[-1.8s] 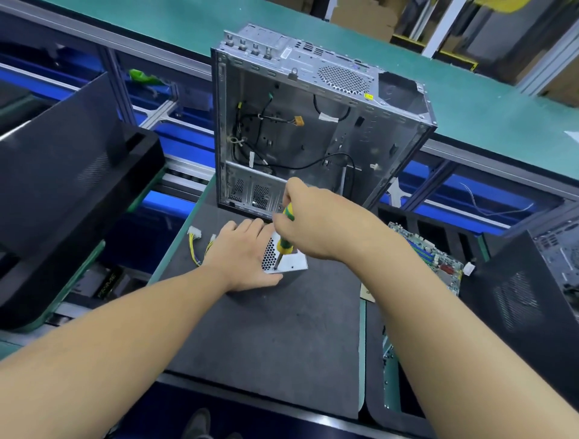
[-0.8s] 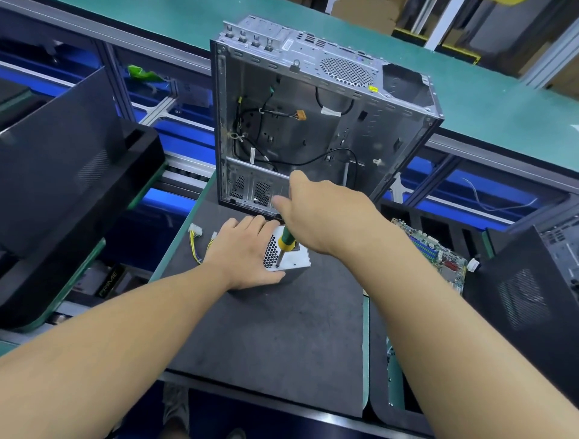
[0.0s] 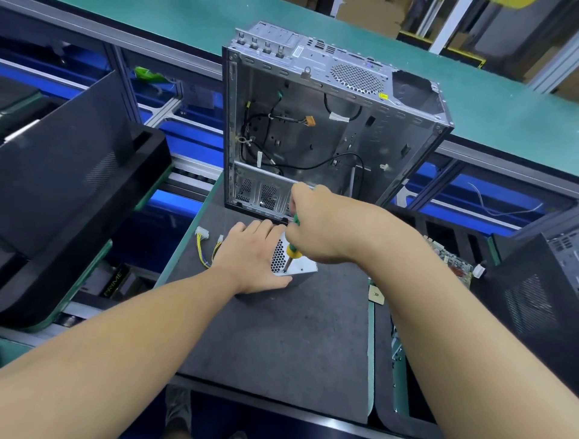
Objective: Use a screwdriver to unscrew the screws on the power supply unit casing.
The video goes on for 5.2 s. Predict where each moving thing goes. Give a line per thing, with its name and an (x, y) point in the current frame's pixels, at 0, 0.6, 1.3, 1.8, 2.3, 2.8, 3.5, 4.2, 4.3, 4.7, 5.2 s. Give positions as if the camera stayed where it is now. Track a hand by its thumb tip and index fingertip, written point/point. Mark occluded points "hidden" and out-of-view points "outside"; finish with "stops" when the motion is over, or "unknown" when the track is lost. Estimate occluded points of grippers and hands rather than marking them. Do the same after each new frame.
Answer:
green and yellow screwdriver: (293, 248) (291, 248) (297, 241) (290, 244) (293, 241) (291, 245) (296, 241) (301, 242) (304, 240) (364, 230) (453, 309)
left hand: (289, 277)/(277, 237) (289, 276)/(278, 238) (292, 280)/(283, 238) (292, 281)/(277, 266) (283, 270)/(284, 266) (282, 269)/(283, 263) (284, 270)/(276, 267) (290, 272)/(276, 266) (292, 268)/(277, 265) (294, 245)/(291, 246) (374, 314)/(379, 319)
right hand: (291, 218)/(300, 215) (292, 224)/(298, 218) (283, 197)/(312, 201) (286, 220)/(291, 212) (294, 219)/(292, 210) (291, 219)/(289, 212) (278, 212)/(302, 204) (300, 216)/(298, 209) (307, 215)/(302, 210) (375, 205)/(378, 208) (472, 285)/(470, 292)

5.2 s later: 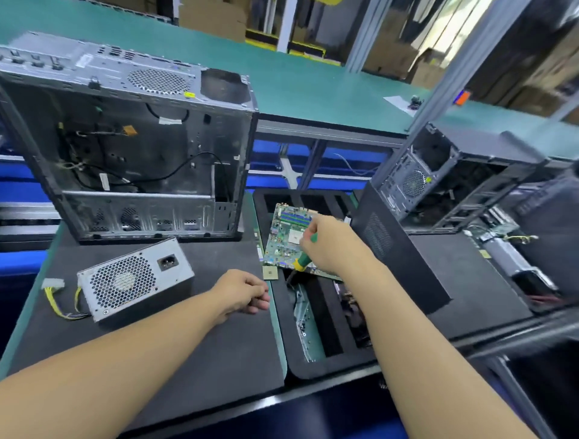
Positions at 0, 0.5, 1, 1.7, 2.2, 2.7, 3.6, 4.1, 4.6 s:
green and yellow screwdriver: (303, 260) (363, 285) (279, 247) (91, 250) (68, 224) (64, 216) (66, 216) (59, 218) (56, 219)
silver power supply unit: (138, 283) (138, 283) (138, 283) (136, 278) (132, 273) stops
left hand: (259, 290)/(265, 293) (328, 266)/(328, 281) (231, 280)/(232, 236) (120, 326)/(103, 244) (116, 317)/(101, 269) (116, 316)/(98, 273) (115, 316)/(103, 270) (114, 315)/(109, 264) (114, 316)/(109, 257)
right hand: (309, 236)/(311, 241) (371, 261)/(370, 264) (270, 223)/(281, 214) (70, 218)/(85, 214) (52, 194)/(63, 192) (49, 184)/(60, 182) (47, 187)/(58, 183) (35, 188)/(55, 185) (22, 197)/(55, 186)

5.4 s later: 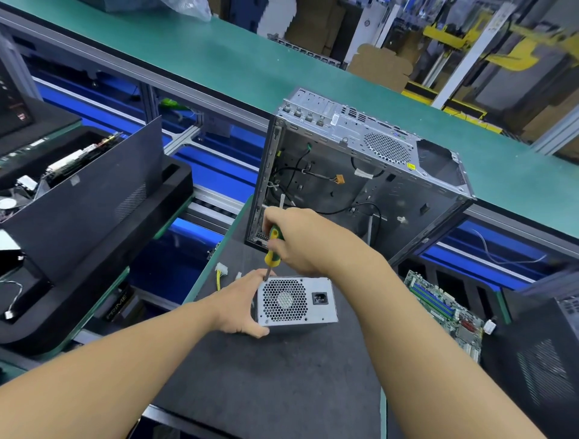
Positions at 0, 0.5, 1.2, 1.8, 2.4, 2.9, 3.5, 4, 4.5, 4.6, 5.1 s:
green and yellow screwdriver: (273, 252) (273, 258) (277, 259) (281, 259) (285, 262) (278, 254) (275, 249) (276, 248) (276, 252) (275, 251) (277, 246)
left hand: (270, 331)/(276, 281) (269, 331)/(275, 280) (288, 286)/(266, 277) (287, 280)/(265, 280) stops
right hand: (268, 243)/(270, 237) (261, 245)/(280, 241) (276, 252)/(275, 245) (281, 241)/(285, 236) (286, 237)/(289, 233) (284, 249)/(282, 234) (272, 233)/(283, 223) (272, 225)/(283, 218) (271, 221)/(283, 225) (280, 230)/(286, 221) (282, 221)/(286, 215)

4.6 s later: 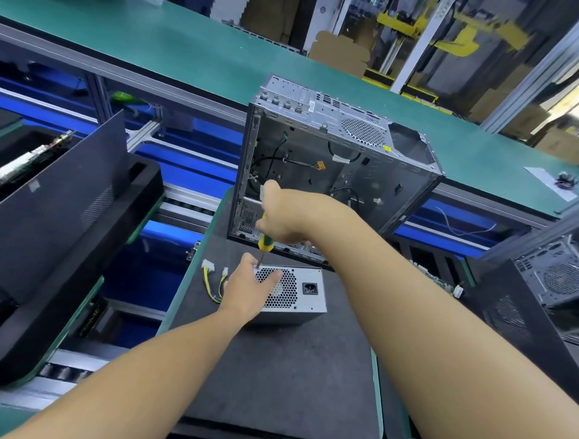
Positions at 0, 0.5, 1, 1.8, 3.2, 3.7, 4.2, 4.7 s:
right hand: (270, 220)/(275, 210) (271, 211)/(274, 205) (258, 209)/(266, 204) (261, 197)/(281, 199) (262, 221)/(262, 208) stops

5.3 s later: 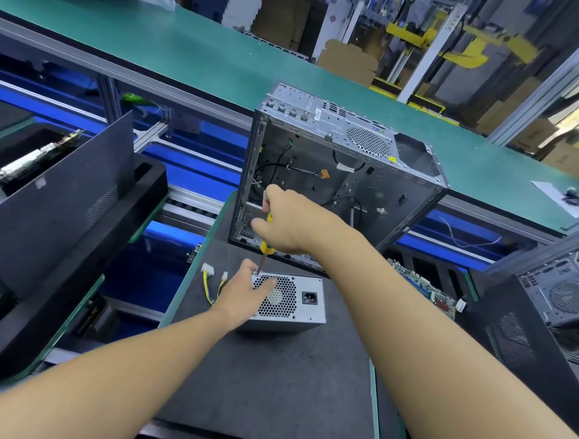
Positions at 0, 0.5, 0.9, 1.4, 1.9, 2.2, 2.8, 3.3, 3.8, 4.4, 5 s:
green and yellow screwdriver: (268, 243) (264, 242) (280, 237) (392, 277) (500, 371) (484, 338) (347, 261) (326, 263) (330, 273) stops
silver power supply unit: (285, 301) (283, 303) (283, 303) (283, 303) (283, 303) (284, 305) (286, 309) (268, 284) (280, 290) stops
left hand: (274, 277)/(259, 277) (257, 279)/(258, 276) (265, 272)/(265, 271) (334, 288)/(337, 289) (445, 363)/(444, 372) (445, 315)/(426, 323) (287, 339)/(329, 292) (301, 284)/(276, 233) (295, 274)/(312, 253) (298, 270)/(309, 253) (307, 285)/(310, 253)
right hand: (257, 219)/(270, 213) (247, 208)/(266, 207) (277, 201)/(283, 202) (410, 244)/(410, 241) (502, 336)/(508, 337) (494, 306)/(497, 305) (352, 219)/(365, 227) (334, 218)/(346, 229) (339, 236)/(348, 245) (339, 240)/(347, 248) (342, 239)/(350, 246)

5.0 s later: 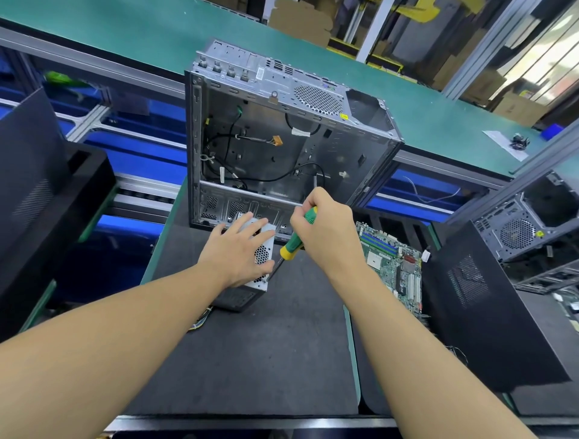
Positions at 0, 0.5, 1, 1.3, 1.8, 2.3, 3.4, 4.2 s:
green and yellow screwdriver: (292, 244) (290, 244) (290, 245) (273, 246) (278, 246) (268, 254) (286, 248) (289, 248)
left hand: (273, 258)/(274, 225) (274, 258)/(274, 226) (274, 258)/(274, 225) (270, 259)/(270, 229) (271, 260)/(269, 229) (268, 260)/(267, 243) (259, 275)/(267, 277) (266, 279)/(267, 277)
right hand: (300, 206)/(309, 212) (298, 206)/(308, 213) (297, 206)/(307, 212) (260, 221)/(269, 218) (267, 216)/(290, 225) (253, 240)/(273, 239) (283, 228)/(295, 228) (287, 223)/(298, 224)

